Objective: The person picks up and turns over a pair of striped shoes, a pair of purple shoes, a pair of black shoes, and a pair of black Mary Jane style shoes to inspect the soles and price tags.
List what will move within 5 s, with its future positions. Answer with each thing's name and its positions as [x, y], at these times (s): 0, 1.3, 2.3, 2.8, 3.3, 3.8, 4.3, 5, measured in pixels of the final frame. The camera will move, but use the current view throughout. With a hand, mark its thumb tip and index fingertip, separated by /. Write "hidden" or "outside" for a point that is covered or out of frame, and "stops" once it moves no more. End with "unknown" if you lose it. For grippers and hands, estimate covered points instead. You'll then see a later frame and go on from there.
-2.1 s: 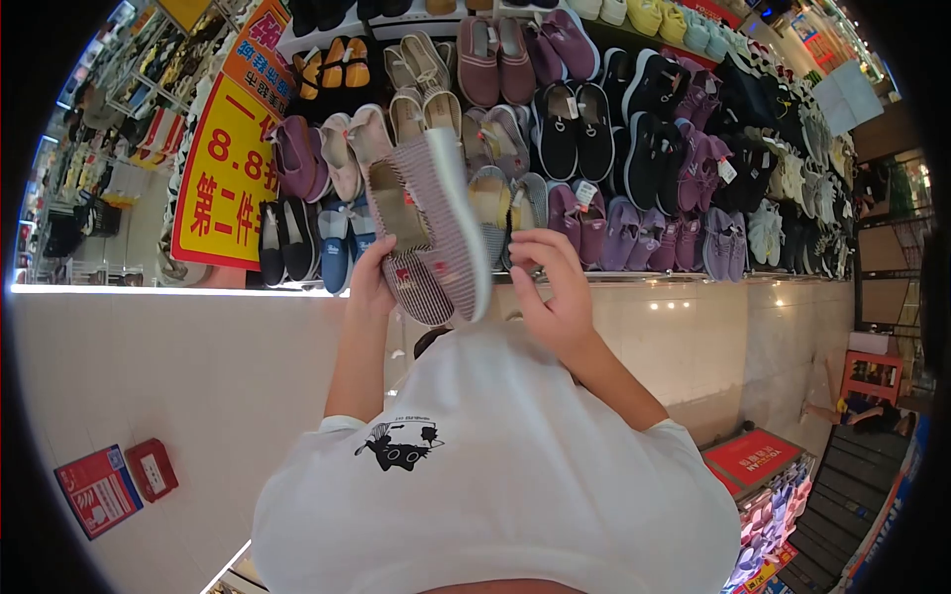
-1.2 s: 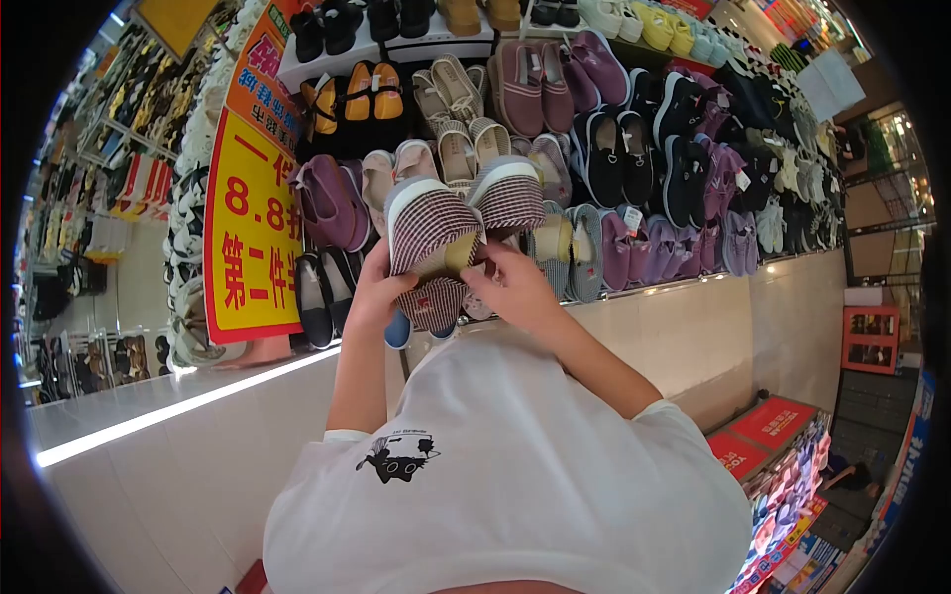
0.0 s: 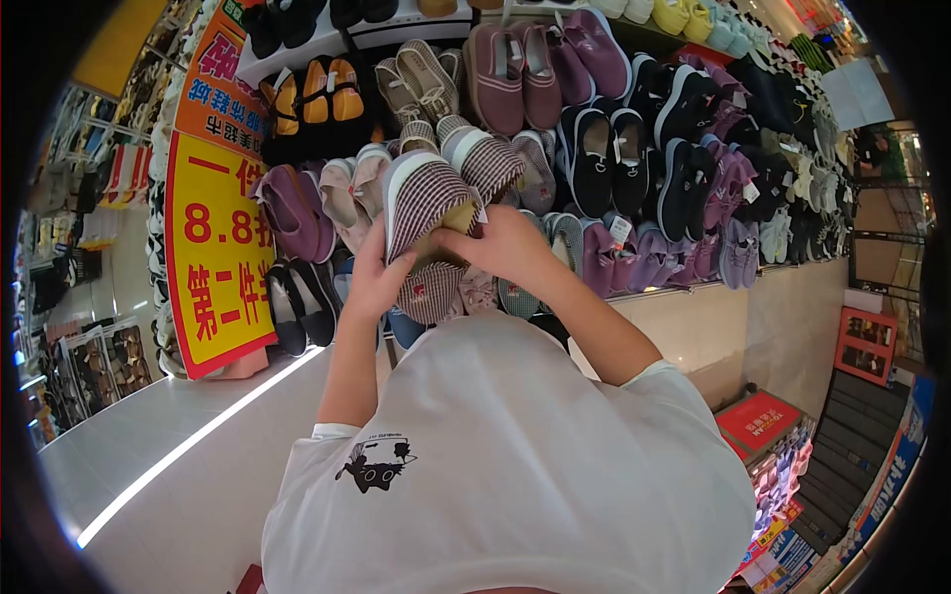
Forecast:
pair of striped slip-on shoes: [449, 220] [451, 251] [529, 156] [524, 165] [527, 175] stops
pair of purple knit shoes with tan soles: [513, 77] [513, 77] [513, 77] [513, 77] [513, 77] [513, 77] [510, 73] [534, 65]
left hand: [407, 255]/[397, 206] [428, 283]/[405, 224] [415, 285]/[412, 254] [415, 292]/[411, 263] [413, 299]/[413, 271] [421, 293]/[417, 267] [438, 312]/[443, 295] [452, 321]/[454, 303]
right hand: [440, 245]/[470, 239] [468, 265]/[484, 254] [526, 159]/[535, 166] [522, 169]/[529, 176] [532, 186]/[532, 188] [531, 189]/[533, 189] [517, 79]/[535, 69] [538, 58]/[542, 58]

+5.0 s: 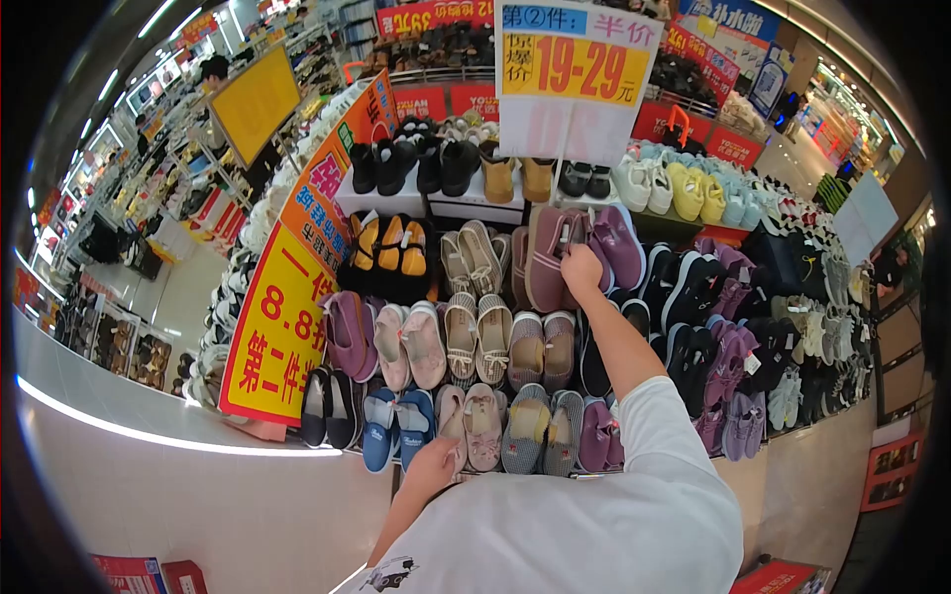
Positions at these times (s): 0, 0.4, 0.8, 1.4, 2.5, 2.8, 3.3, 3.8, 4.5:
pair of purple knit shoes with tan soles: [565, 257] [551, 261] [464, 399] [433, 461] [371, 418] [365, 413] [360, 414] [350, 428] [365, 434]
left hand: [451, 454]/[456, 441] [421, 437]/[429, 427] [355, 479]/[409, 457] [323, 450]/[393, 429] [293, 437]/[339, 427] [289, 434]/[336, 424] [286, 439]/[334, 426] [270, 435]/[320, 433] [287, 450]/[344, 440]
right hand: [563, 253]/[568, 253] [569, 262]/[574, 258] [483, 470]/[485, 459] [405, 533]/[391, 524] [373, 488]/[402, 432] [363, 478]/[392, 429] [344, 491]/[380, 445] [336, 521]/[376, 476] [362, 525]/[386, 501]

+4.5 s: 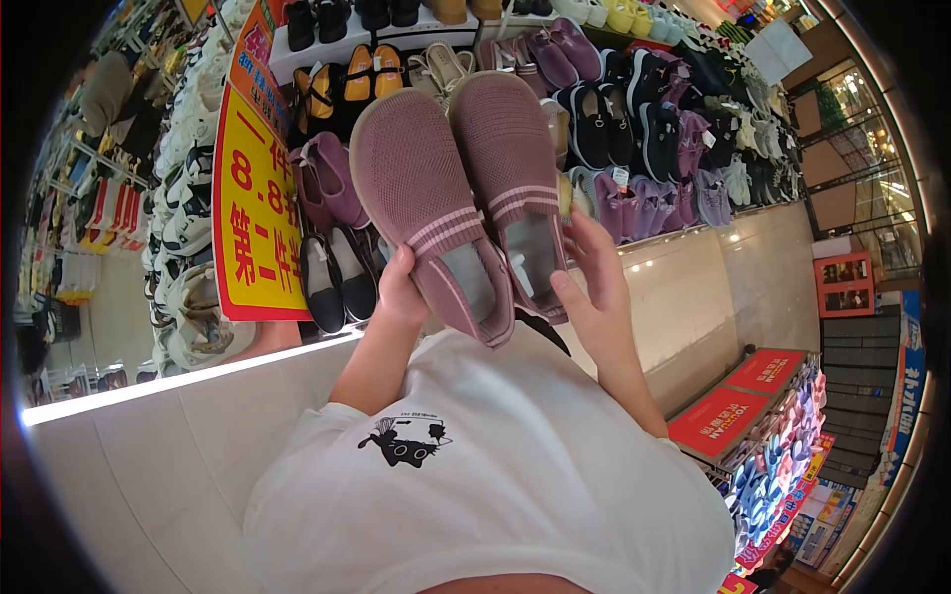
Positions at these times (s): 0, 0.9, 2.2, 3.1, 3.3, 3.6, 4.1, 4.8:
pair of purple knit shoes with tan soles: [464, 205] [489, 203] [551, 186] [467, 206] [425, 197] [375, 181] [380, 173] [389, 181]
left hand: [395, 247]/[453, 210] [480, 301]/[497, 256] [454, 272]/[496, 197] [401, 227]/[453, 198] [363, 217]/[438, 181] [318, 215]/[373, 159] [309, 211]/[366, 151] [335, 220]/[378, 183]
right hand: [560, 272]/[578, 217] [539, 254]/[543, 227] [607, 184]/[595, 153] [499, 210]/[489, 198] [515, 206]/[508, 183] [527, 507]/[520, 489] [518, 532]/[556, 491] [495, 257]/[487, 211]

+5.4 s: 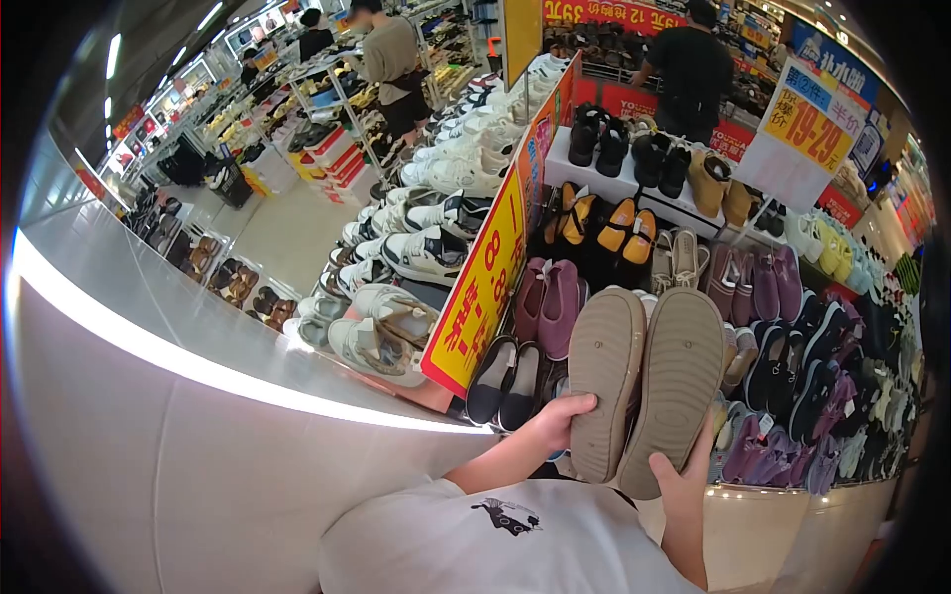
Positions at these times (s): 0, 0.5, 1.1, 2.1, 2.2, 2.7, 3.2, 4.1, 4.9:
pair of purple knit shoes with tan soles: [643, 389] [688, 407] [713, 394] [691, 395] [691, 397] [692, 388] [686, 391] [674, 405] [670, 410]
left hand: [588, 399]/[619, 389] [639, 406]/[664, 399] [667, 388]/[691, 383] [639, 371]/[660, 364] [641, 374]/[660, 367] [642, 371]/[662, 364] [643, 381]/[660, 368] [618, 406]/[630, 375] [622, 408]/[633, 384]
right hand: [655, 457]/[699, 398] [691, 479]/[739, 425] [727, 458]/[759, 408] [703, 461]/[743, 412] [703, 463]/[744, 412] [702, 456]/[744, 404] [699, 454]/[741, 402] [679, 474]/[720, 422] [678, 475]/[721, 425]

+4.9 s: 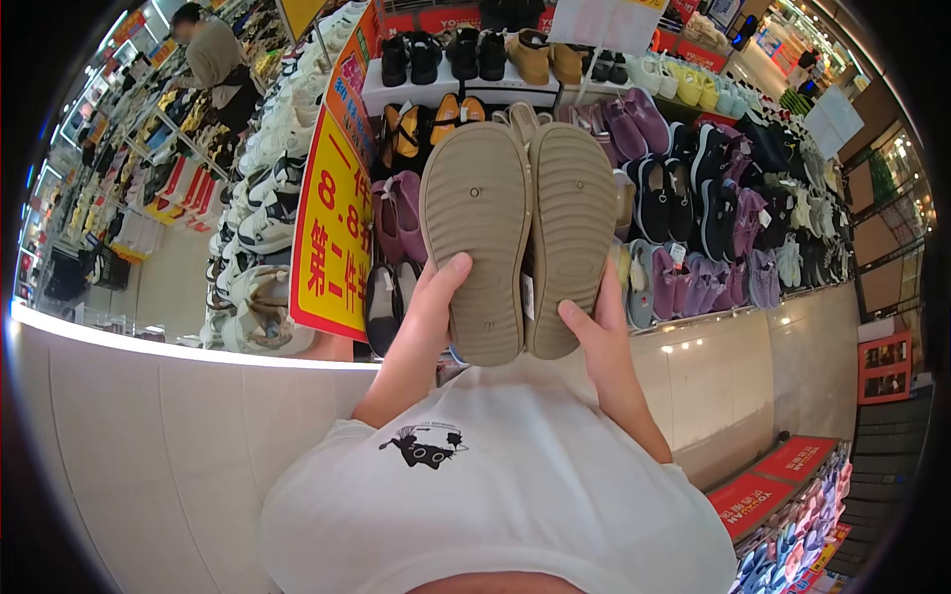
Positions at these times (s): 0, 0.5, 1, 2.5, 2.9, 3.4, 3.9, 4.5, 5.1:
pair of purple knit shoes with tan soles: [520, 241] [518, 238] [522, 245] [537, 262] [538, 263] [538, 260] [551, 272] stops
left hand: [461, 255]/[475, 235] [458, 248]/[472, 226] [466, 248]/[476, 230] [484, 258]/[505, 246] [486, 259]/[503, 242] [490, 262]/[501, 240] [519, 298]/[512, 257] [523, 298]/[520, 259] unknown
right hand: [563, 302]/[591, 239] [562, 299]/[588, 237] [566, 301]/[589, 242] [580, 320]/[605, 259] [581, 319]/[606, 259] [580, 314]/[604, 257] [605, 297]/[613, 268] [609, 310]/[617, 273] [605, 309]/[620, 273]

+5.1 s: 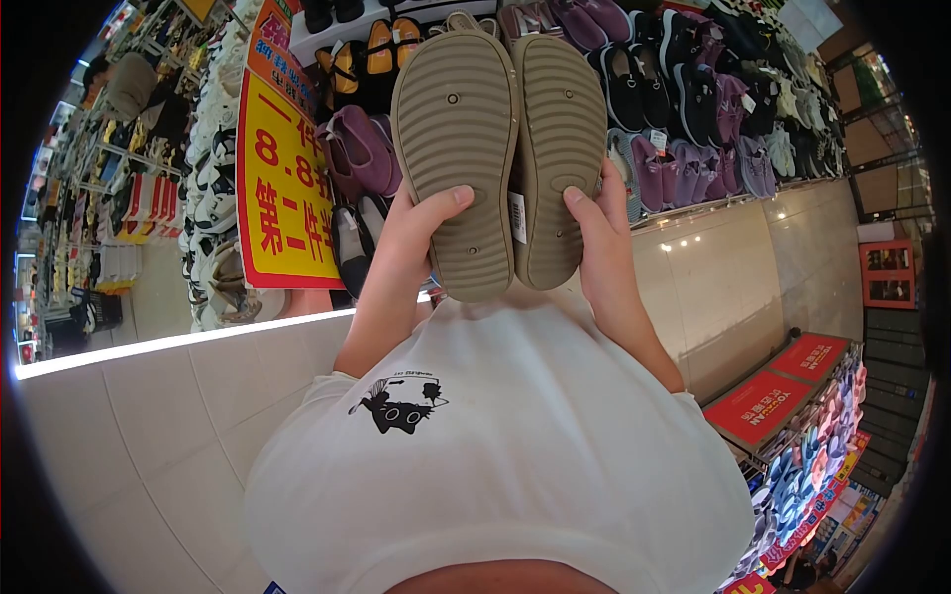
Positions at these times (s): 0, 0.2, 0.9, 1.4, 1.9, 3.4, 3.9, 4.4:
pair of purple knit shoes with tan soles: [502, 163] [496, 163] [488, 159] [484, 155] [482, 154] [483, 152] [481, 147] [473, 143]
right hand: [571, 190]/[584, 148] [560, 207]/[581, 144] [564, 226]/[573, 139] [550, 225]/[567, 134] [555, 229]/[563, 131] [553, 227]/[566, 131] [552, 225]/[568, 126] [545, 221]/[564, 121]

